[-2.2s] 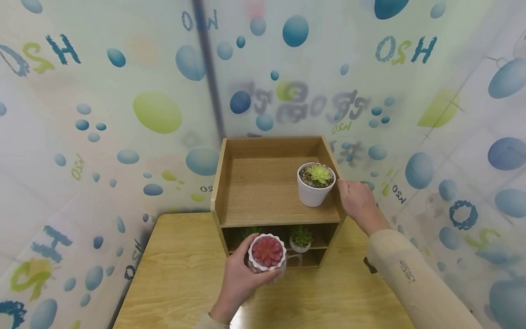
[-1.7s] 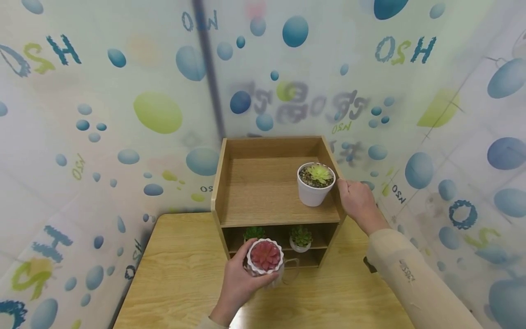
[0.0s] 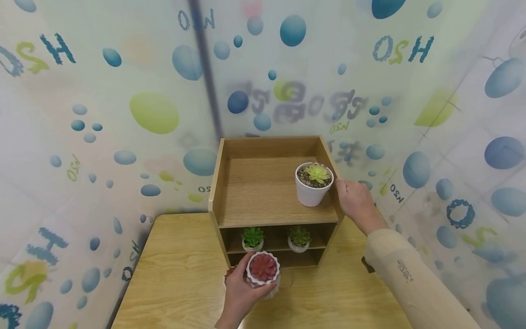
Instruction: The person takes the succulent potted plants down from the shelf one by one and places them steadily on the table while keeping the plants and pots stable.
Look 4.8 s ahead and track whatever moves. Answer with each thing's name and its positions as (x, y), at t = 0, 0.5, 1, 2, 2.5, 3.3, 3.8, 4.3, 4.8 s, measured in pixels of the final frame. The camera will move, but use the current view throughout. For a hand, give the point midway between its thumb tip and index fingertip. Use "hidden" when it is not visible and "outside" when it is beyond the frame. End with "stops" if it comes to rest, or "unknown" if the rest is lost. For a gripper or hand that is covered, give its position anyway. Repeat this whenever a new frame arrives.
red succulent in white scalloped pot: (263, 271) (265, 275) (267, 277) (270, 276) (270, 277) (273, 278) stops
left hand: (262, 267) (264, 273) (266, 276) (268, 277) stops

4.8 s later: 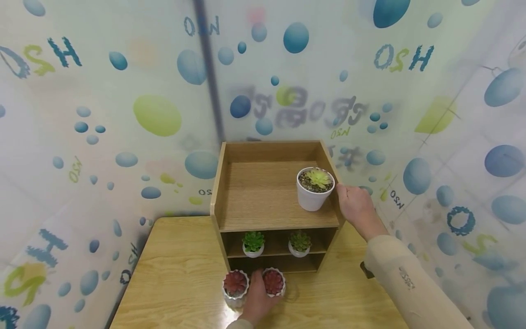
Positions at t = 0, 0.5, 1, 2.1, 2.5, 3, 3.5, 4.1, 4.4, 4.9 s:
left hand: (270, 285) (268, 282) (258, 264) (224, 182) (220, 177) (215, 179) (215, 177) (213, 184) stops

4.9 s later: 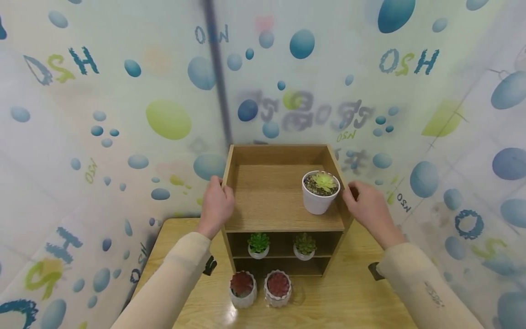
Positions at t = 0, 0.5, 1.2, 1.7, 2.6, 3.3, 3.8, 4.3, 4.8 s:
yellow-green succulent in large white pot: (321, 190) (321, 190) (320, 190) (319, 190) (320, 190) (320, 191) (320, 198) (326, 207) (331, 220)
left hand: (222, 185) (221, 186) (221, 186) (221, 188) (218, 195) stops
right hand: (343, 190) (331, 182) (316, 184) (316, 184) (316, 183) (317, 184) (316, 189) (322, 199) (328, 213)

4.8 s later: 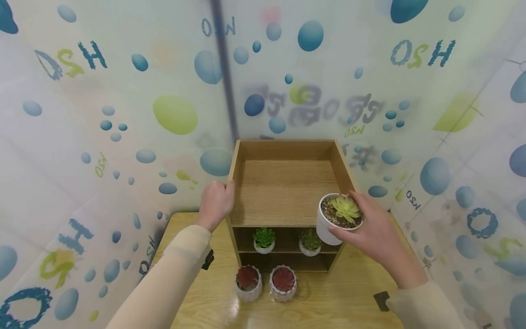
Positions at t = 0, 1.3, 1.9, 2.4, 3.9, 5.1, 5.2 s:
yellow-green succulent in large white pot: (338, 217) (343, 242) (343, 251) (339, 258) (335, 270) (330, 278) (329, 278)
right hand: (335, 210) (341, 237) (341, 246) (335, 254) (331, 267) (326, 275) (326, 275)

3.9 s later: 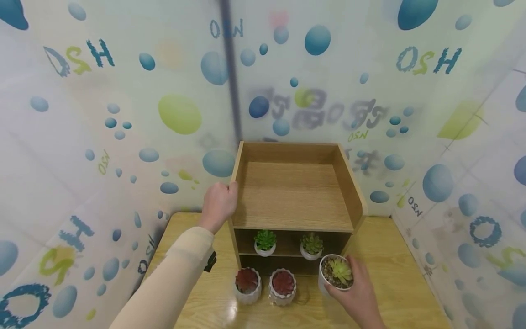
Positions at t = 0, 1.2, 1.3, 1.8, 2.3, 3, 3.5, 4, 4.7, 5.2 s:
yellow-green succulent in large white pot: (336, 274) (331, 282) (330, 282) (326, 282) (327, 284) (324, 290) (323, 290) (322, 290) (320, 286) (319, 285)
right hand: (333, 271) (328, 279) (327, 279) (323, 279) (323, 280) (321, 286) stops

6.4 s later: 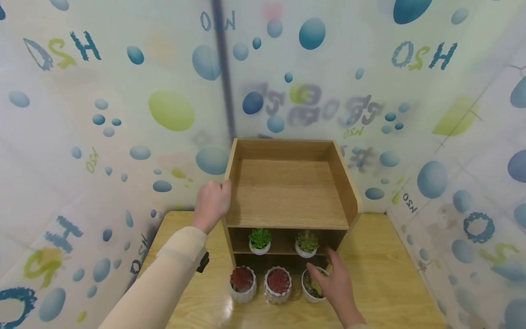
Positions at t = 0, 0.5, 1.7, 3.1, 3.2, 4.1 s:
olive-green succulent in small white pot: (307, 244) (307, 244) (306, 244) (308, 244) (308, 244) (320, 256)
right hand: (313, 257) (308, 250) (301, 247) (302, 245) (302, 246) (313, 257)

